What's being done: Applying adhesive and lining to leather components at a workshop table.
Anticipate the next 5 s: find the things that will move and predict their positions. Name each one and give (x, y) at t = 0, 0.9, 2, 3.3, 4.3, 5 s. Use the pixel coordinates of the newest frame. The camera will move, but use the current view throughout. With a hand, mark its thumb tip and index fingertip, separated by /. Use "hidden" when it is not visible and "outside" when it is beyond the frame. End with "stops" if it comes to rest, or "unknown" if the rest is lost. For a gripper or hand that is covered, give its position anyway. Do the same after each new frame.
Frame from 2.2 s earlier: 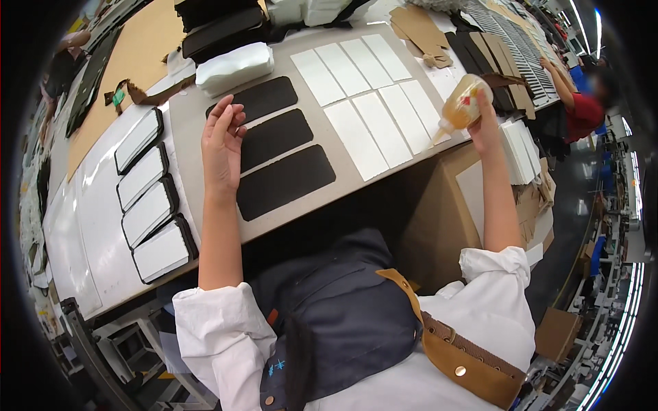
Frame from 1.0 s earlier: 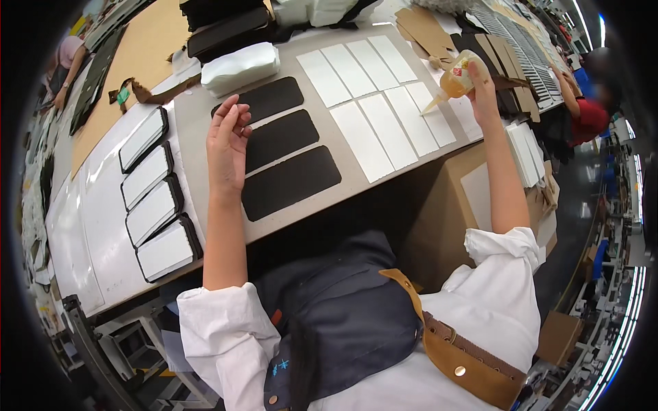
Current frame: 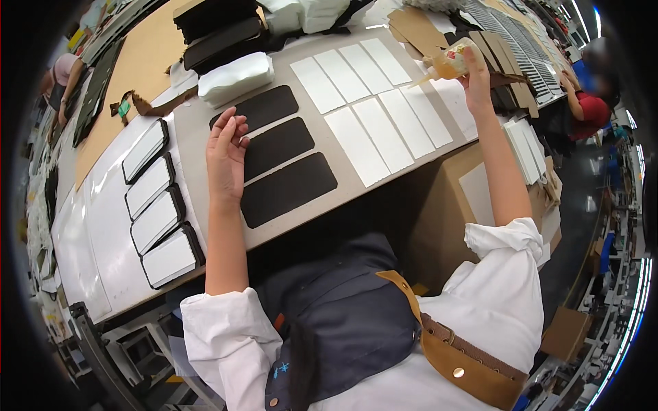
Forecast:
clear squeeze bottle of amber glue: (452, 62) (457, 77) (463, 61) (482, 97) (498, 158) (487, 161)
right hand: (469, 50)/(461, 48) (468, 61)/(460, 61) (475, 49)/(470, 47) (494, 83)/(485, 82) (510, 160)/(515, 160) (497, 161)/(507, 161)

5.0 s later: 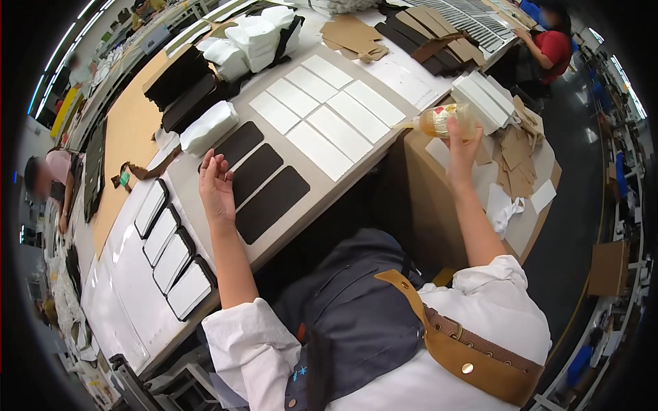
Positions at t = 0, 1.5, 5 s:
clear squeeze bottle of amber glue: (444, 121) (411, 160) (357, 103)
right hand: (451, 118)/(465, 114) (414, 162)/(439, 145) (358, 97)/(383, 79)

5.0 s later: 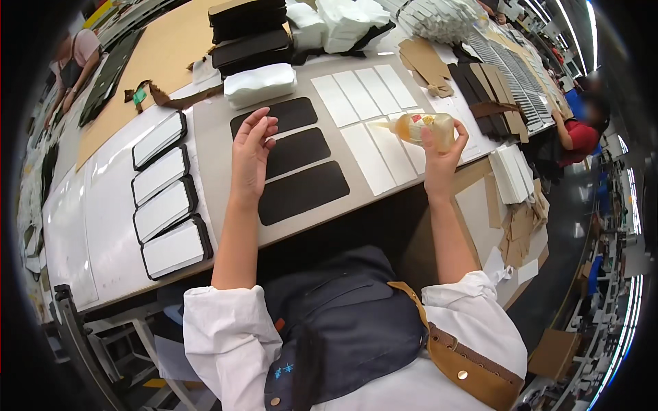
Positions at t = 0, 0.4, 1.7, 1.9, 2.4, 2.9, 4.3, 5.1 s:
clear squeeze bottle of amber glue: (422, 130) (413, 130) (354, 45) (352, 46) (357, 52) (371, 73) (379, 57) (390, 52)
right hand: (428, 127)/(451, 120) (416, 128)/(441, 117) (360, 32)/(362, 26) (357, 33)/(361, 25) (362, 38)/(363, 31) (378, 58)/(373, 50) (381, 41)/(384, 38) (402, 37)/(401, 35)

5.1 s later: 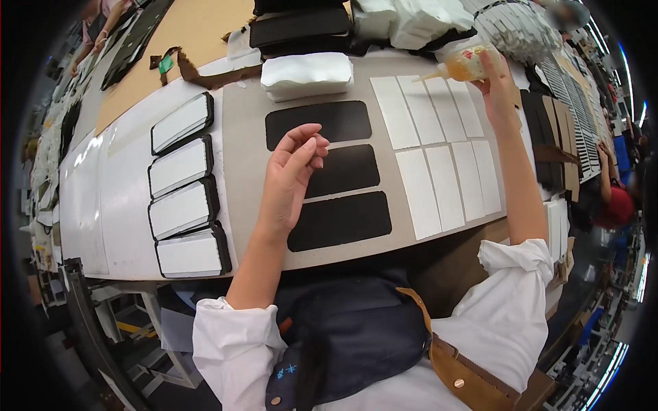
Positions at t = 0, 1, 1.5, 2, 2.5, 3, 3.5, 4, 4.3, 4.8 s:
clear squeeze bottle of amber glue: (468, 65) (462, 75) (481, 84) (469, 57) (473, 63) (486, 95) (483, 64) (475, 60) (481, 70) (492, 100)
right hand: (486, 54)/(482, 48) (474, 60)/(469, 52) (500, 73)/(488, 66) (483, 46)/(483, 43) (485, 51)/(483, 47) (499, 81)/(492, 73) (501, 55)/(495, 51) (489, 49)/(488, 45) (493, 57)/(489, 51) (506, 85)/(499, 77)

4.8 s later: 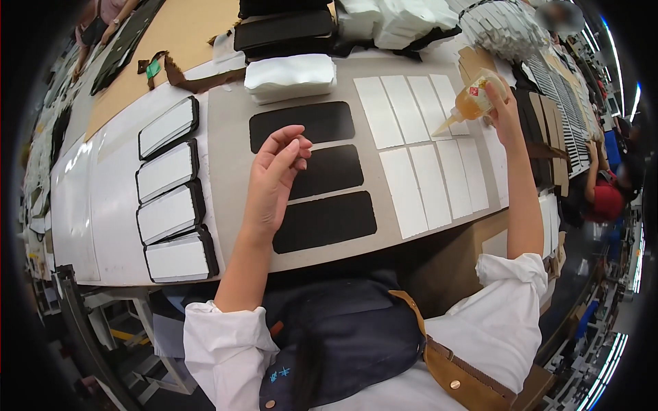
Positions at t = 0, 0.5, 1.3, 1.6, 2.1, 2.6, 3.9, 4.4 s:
clear squeeze bottle of amber glue: (478, 98) (480, 65) (482, 73) (489, 90) (499, 81) (479, 60) (505, 80) (494, 67)
right hand: (491, 83)/(485, 75) (496, 58)/(495, 53) (493, 61)/(491, 56) (501, 77)/(496, 70) (514, 75)/(507, 69) (491, 52)/(492, 48) (519, 75)/(515, 69) (505, 58)/(508, 56)

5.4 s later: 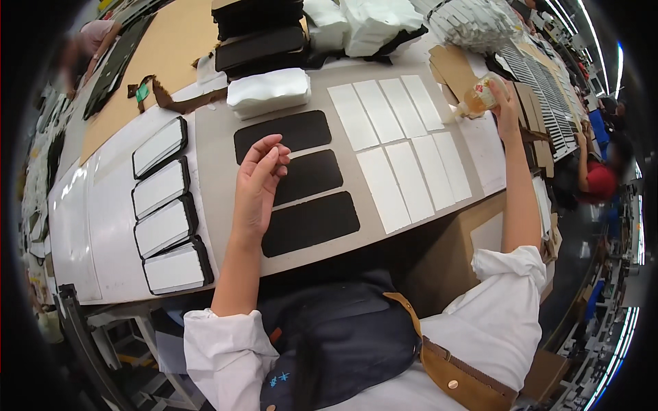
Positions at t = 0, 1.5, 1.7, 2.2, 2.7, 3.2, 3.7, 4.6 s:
clear squeeze bottle of amber glue: (482, 96) (484, 148) (475, 147) (475, 153) (464, 157) (444, 160) (433, 162) (470, 88)
right hand: (493, 82)/(490, 77) (491, 146)/(511, 149) (484, 146)/(503, 147) (478, 152)/(503, 151) (468, 157)/(492, 152) (444, 161)/(478, 151) (431, 164)/(468, 151) (476, 79)/(488, 87)

